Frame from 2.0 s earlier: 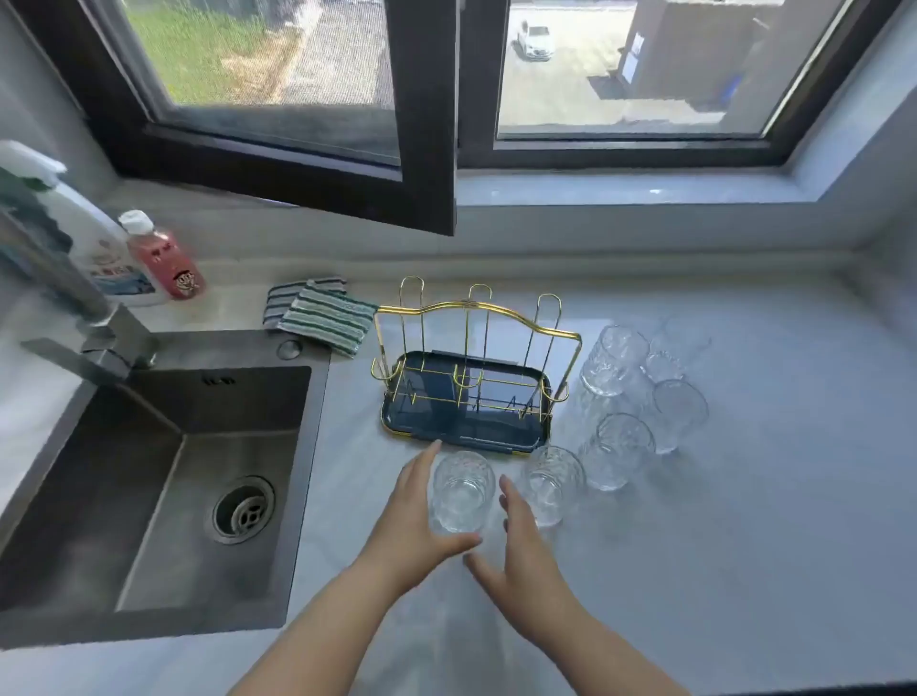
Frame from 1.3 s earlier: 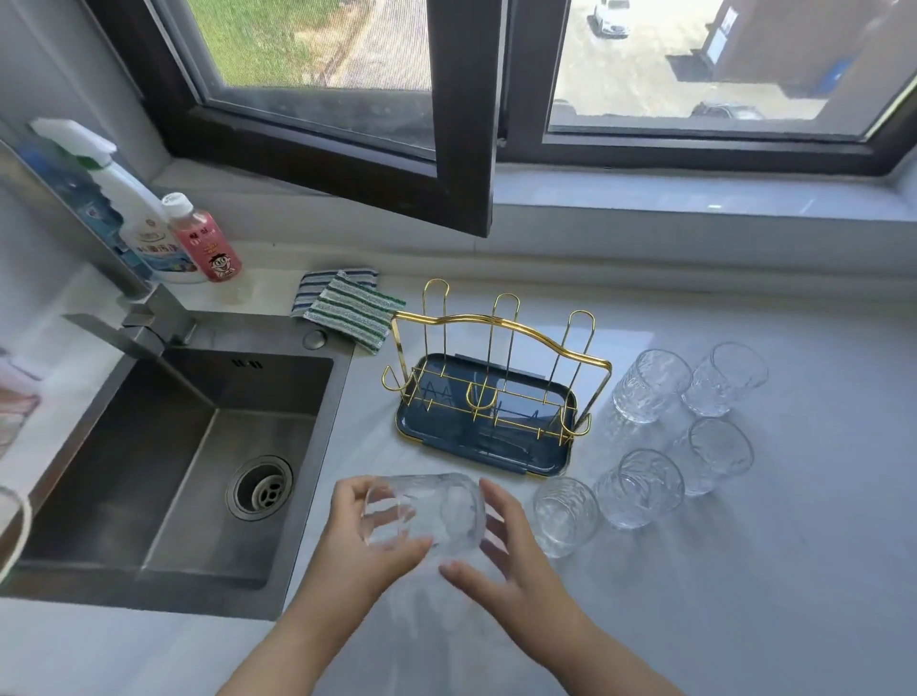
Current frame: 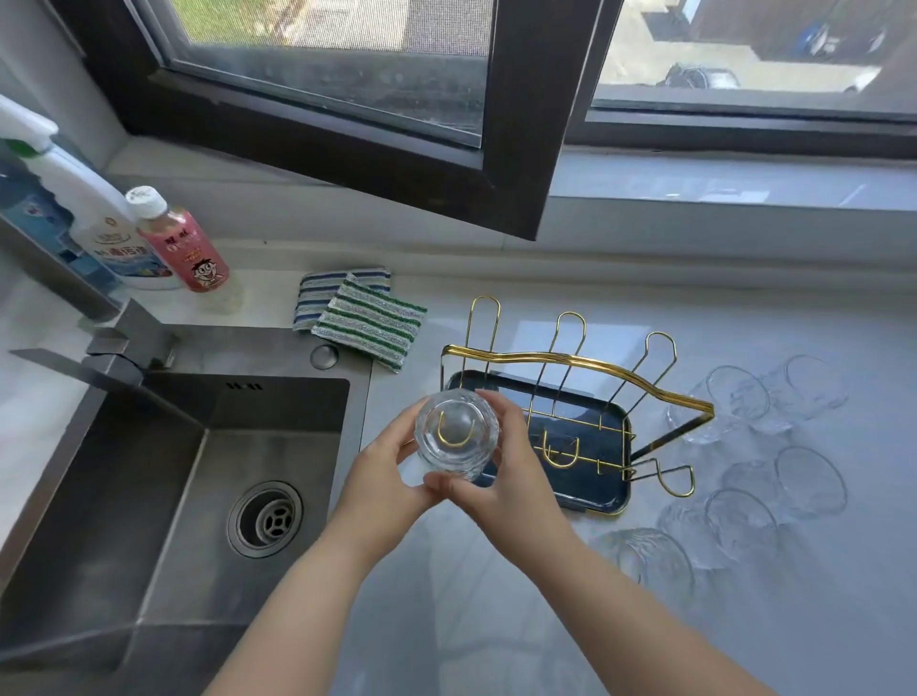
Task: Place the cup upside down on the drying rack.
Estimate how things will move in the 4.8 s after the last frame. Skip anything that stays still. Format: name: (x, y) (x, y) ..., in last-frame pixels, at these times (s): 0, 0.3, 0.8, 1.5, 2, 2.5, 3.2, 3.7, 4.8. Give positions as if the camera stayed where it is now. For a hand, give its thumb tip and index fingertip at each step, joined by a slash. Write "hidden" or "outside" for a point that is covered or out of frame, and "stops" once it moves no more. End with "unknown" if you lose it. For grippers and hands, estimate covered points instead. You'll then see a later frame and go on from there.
clear patterned glass cup: (642, 568) (642, 568) (642, 568) (636, 576) (649, 541) (569, 448) (556, 453) (549, 458) (549, 458)
clear patterned glass cup: (721, 528) (721, 528) (721, 528) (721, 528) (721, 528) (721, 528) (721, 528) (721, 528) (859, 581)
left hand: (462, 480)/(453, 401) (462, 482)/(442, 398) (508, 590)/(478, 524) (665, 634)/(653, 540) (636, 629)/(598, 475) (610, 512)/(574, 389) (582, 487)/(555, 385) (671, 625)/(691, 558) outside/(826, 527)
right hand: (423, 483)/(467, 394) (422, 481)/(472, 394) (549, 623)/(573, 544) (631, 629)/(671, 557) (660, 635)/(696, 488) (530, 500)/(574, 409) (530, 499)/(563, 418) (656, 611)/(703, 566) (899, 577)/(792, 533)

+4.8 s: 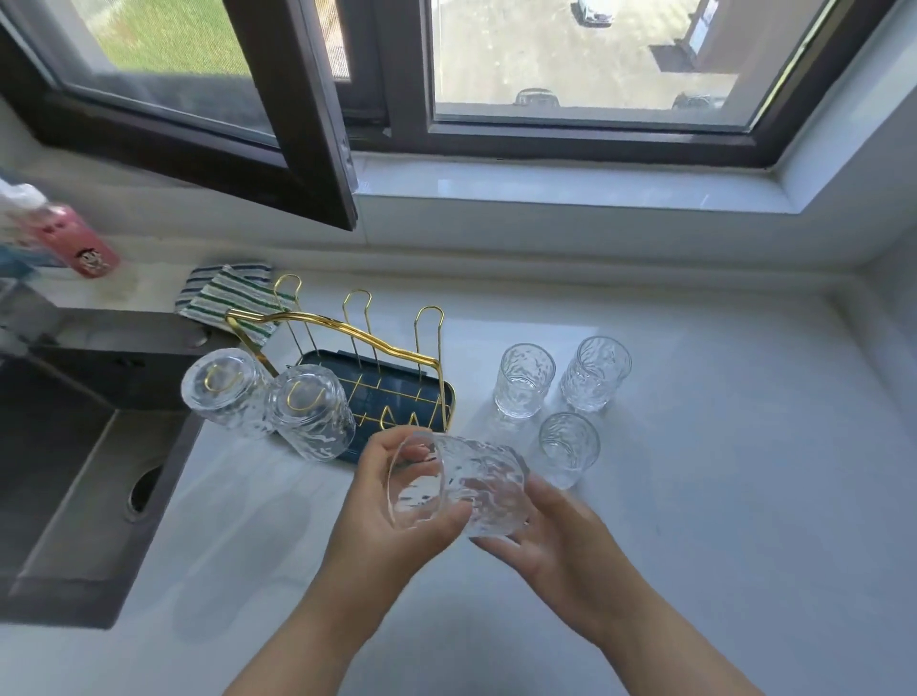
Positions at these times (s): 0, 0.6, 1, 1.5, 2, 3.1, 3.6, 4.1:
clear patterned glass cup: (458, 485) (398, 401) (390, 419) (395, 425) stops
clear patterned glass cup: (563, 449) (563, 449) (563, 449) (563, 449) (563, 449) (542, 434) (441, 340) (425, 276)
left hand: (471, 526)/(442, 442) (402, 465)/(374, 367) (386, 462)/(382, 388) (388, 470)/(373, 390) (467, 555)/(451, 494) (558, 484)/(532, 397) (434, 409)/(420, 301) (424, 317)/(421, 247)
right hand: (506, 487)/(472, 464) (360, 451)/(392, 356) (348, 464)/(391, 378) (353, 466)/(399, 377) (476, 491)/(512, 427) (549, 484)/(587, 408) (460, 374)/(482, 297) (397, 319)/(429, 242)

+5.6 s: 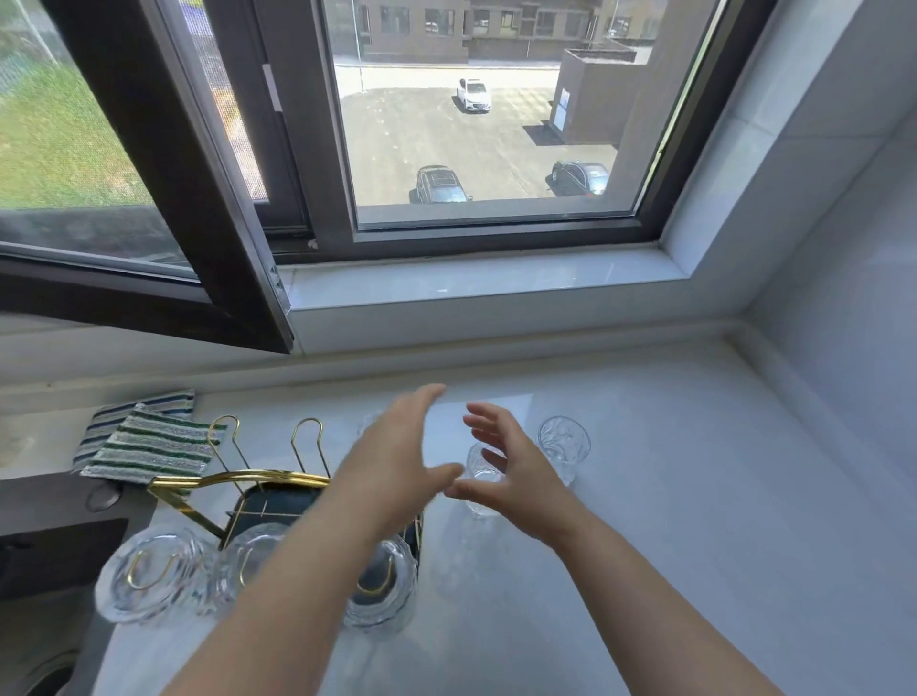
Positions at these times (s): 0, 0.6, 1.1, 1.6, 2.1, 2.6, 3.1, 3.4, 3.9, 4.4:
clear patterned glass cup: (484, 476) (484, 476) (495, 472) (511, 452) (290, 390) (298, 420) (306, 438) (304, 437) (307, 460) (307, 460)
left hand: (463, 457)/(443, 369) (519, 513)/(445, 468) (520, 490)/(478, 448) (534, 490)/(470, 408) (310, 446)/(279, 358) (298, 466)/(284, 409) (301, 474)/(304, 426) (300, 474)/(298, 404) (553, 463)/(512, 388) (582, 475)/(539, 413)
right hand: (442, 489)/(464, 410) (515, 539)/(530, 471) (494, 516)/(503, 463) (522, 483)/(479, 443) (293, 452)/(288, 335) (299, 466)/(287, 381) (318, 478)/(302, 401) (319, 479)/(300, 400) (552, 464)/(569, 408) (552, 482)/(558, 430)

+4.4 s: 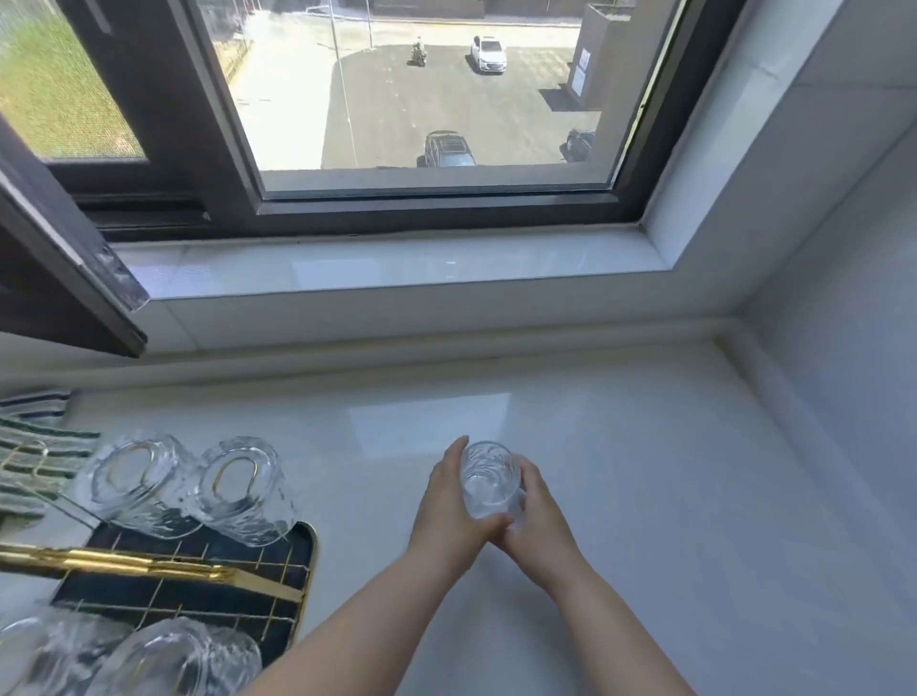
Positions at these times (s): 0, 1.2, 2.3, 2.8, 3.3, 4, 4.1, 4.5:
clear patterned glass cup: (43, 657) (43, 657) (43, 657) (43, 657) (43, 657) (43, 657) (43, 657) outside
clear patterned glass cup: (175, 663) (175, 663) (175, 663) (175, 663) (175, 663) (175, 663) (175, 663) (142, 662)
clear patterned glass cup: (490, 481) outside outside (29, 456) (22, 464) (30, 464) stops
left hand: (509, 517)/(468, 435) outside outside (22, 518)/(34, 430) (31, 517)/(10, 437) outside outside outside
right hand: (471, 524)/(487, 458) outside/(74, 455) outside outside/(37, 411) (1, 532)/(39, 422) outside outside outside

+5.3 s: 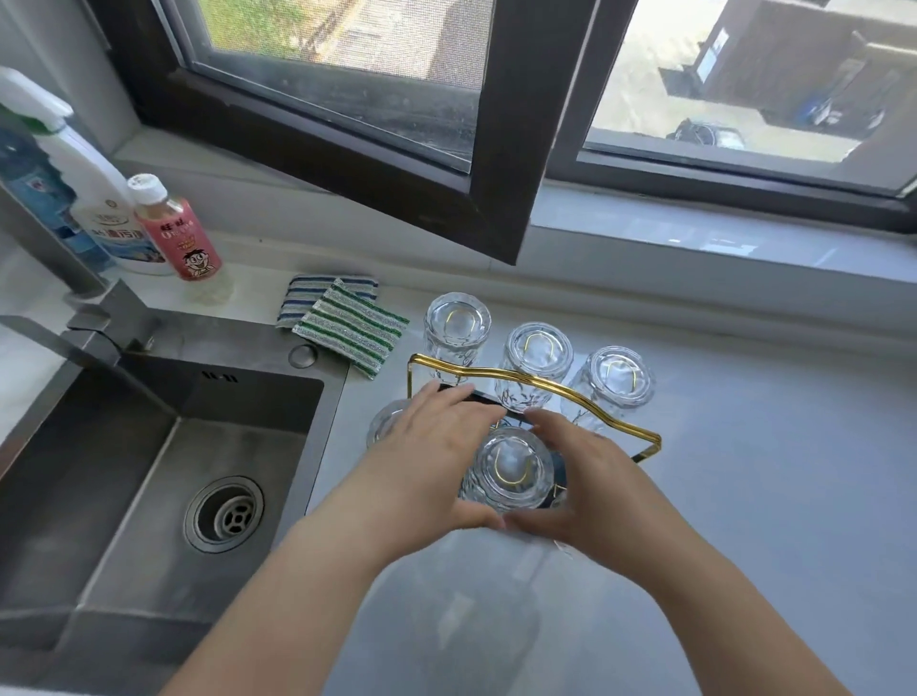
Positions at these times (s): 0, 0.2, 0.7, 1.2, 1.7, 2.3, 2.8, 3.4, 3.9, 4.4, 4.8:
clear patterned glass cup: (509, 471) (511, 467) (512, 468) (534, 467) stops
clear patterned glass cup: (589, 523) (589, 523) (589, 523) (589, 523) (597, 502) (605, 509) stops
clear patterned glass cup: (615, 383) (615, 383) (615, 383) (615, 383) (615, 383) (615, 383) (618, 377) (635, 374) (625, 384) stops
clear patterned glass cup: (534, 362) (534, 362) (534, 362) (534, 362) (534, 362) (534, 362) (534, 362) (534, 362) (534, 362) (548, 346) (545, 343)
left hand: (519, 511)/(518, 390) (517, 502)/(519, 399) (514, 502)/(515, 408) (599, 544)/(601, 414) (630, 548)/(625, 434) (667, 478)/(665, 398) (605, 404)/(606, 342) (607, 402)/(614, 340) (578, 385)/(592, 302) (538, 381)/(540, 315) (535, 380)/(537, 314)
right hand: (492, 524)/(513, 405) (494, 518)/(521, 404) (490, 517)/(522, 398) (601, 560)/(620, 438) (604, 554)/(635, 466) (718, 476)/(728, 432) (598, 419)/(623, 342) (601, 416)/(627, 343) (612, 409)/(639, 328) (531, 384)/(539, 313) (529, 381)/(538, 309)

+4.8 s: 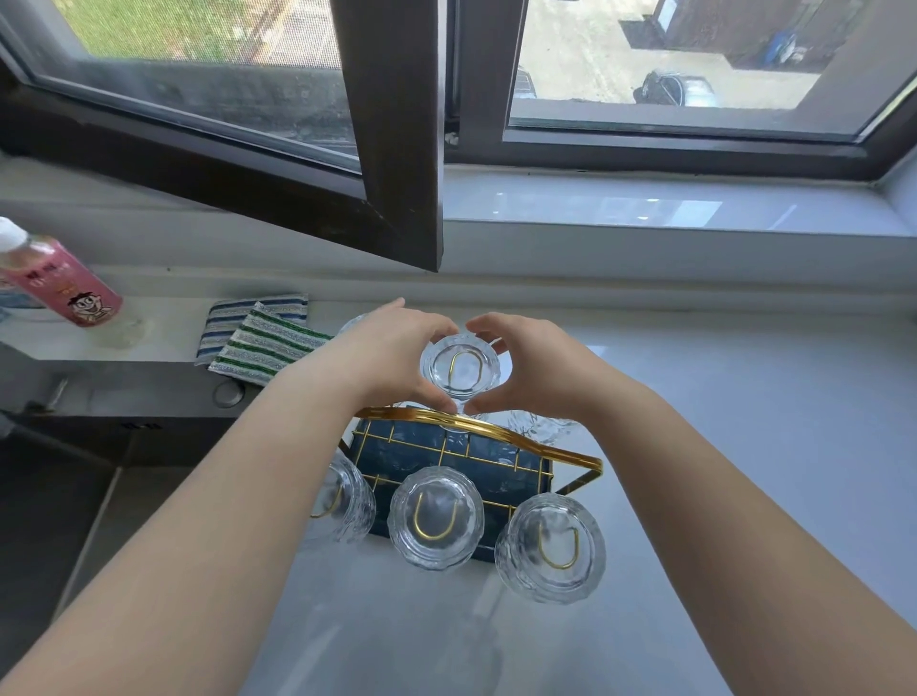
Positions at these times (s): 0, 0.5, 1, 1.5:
clear patterned glass cup: (461, 369) (461, 369) (451, 387) (451, 387)
clear patterned glass cup: (352, 326) (352, 326) (352, 326) (374, 353)
left hand: (463, 405)/(464, 326) (464, 405)/(464, 321) (397, 381)/(387, 273) (373, 394)/(371, 314)
right hand: (456, 408)/(464, 321) (457, 409)/(465, 321) (426, 386)/(432, 297) (377, 393)/(373, 317)

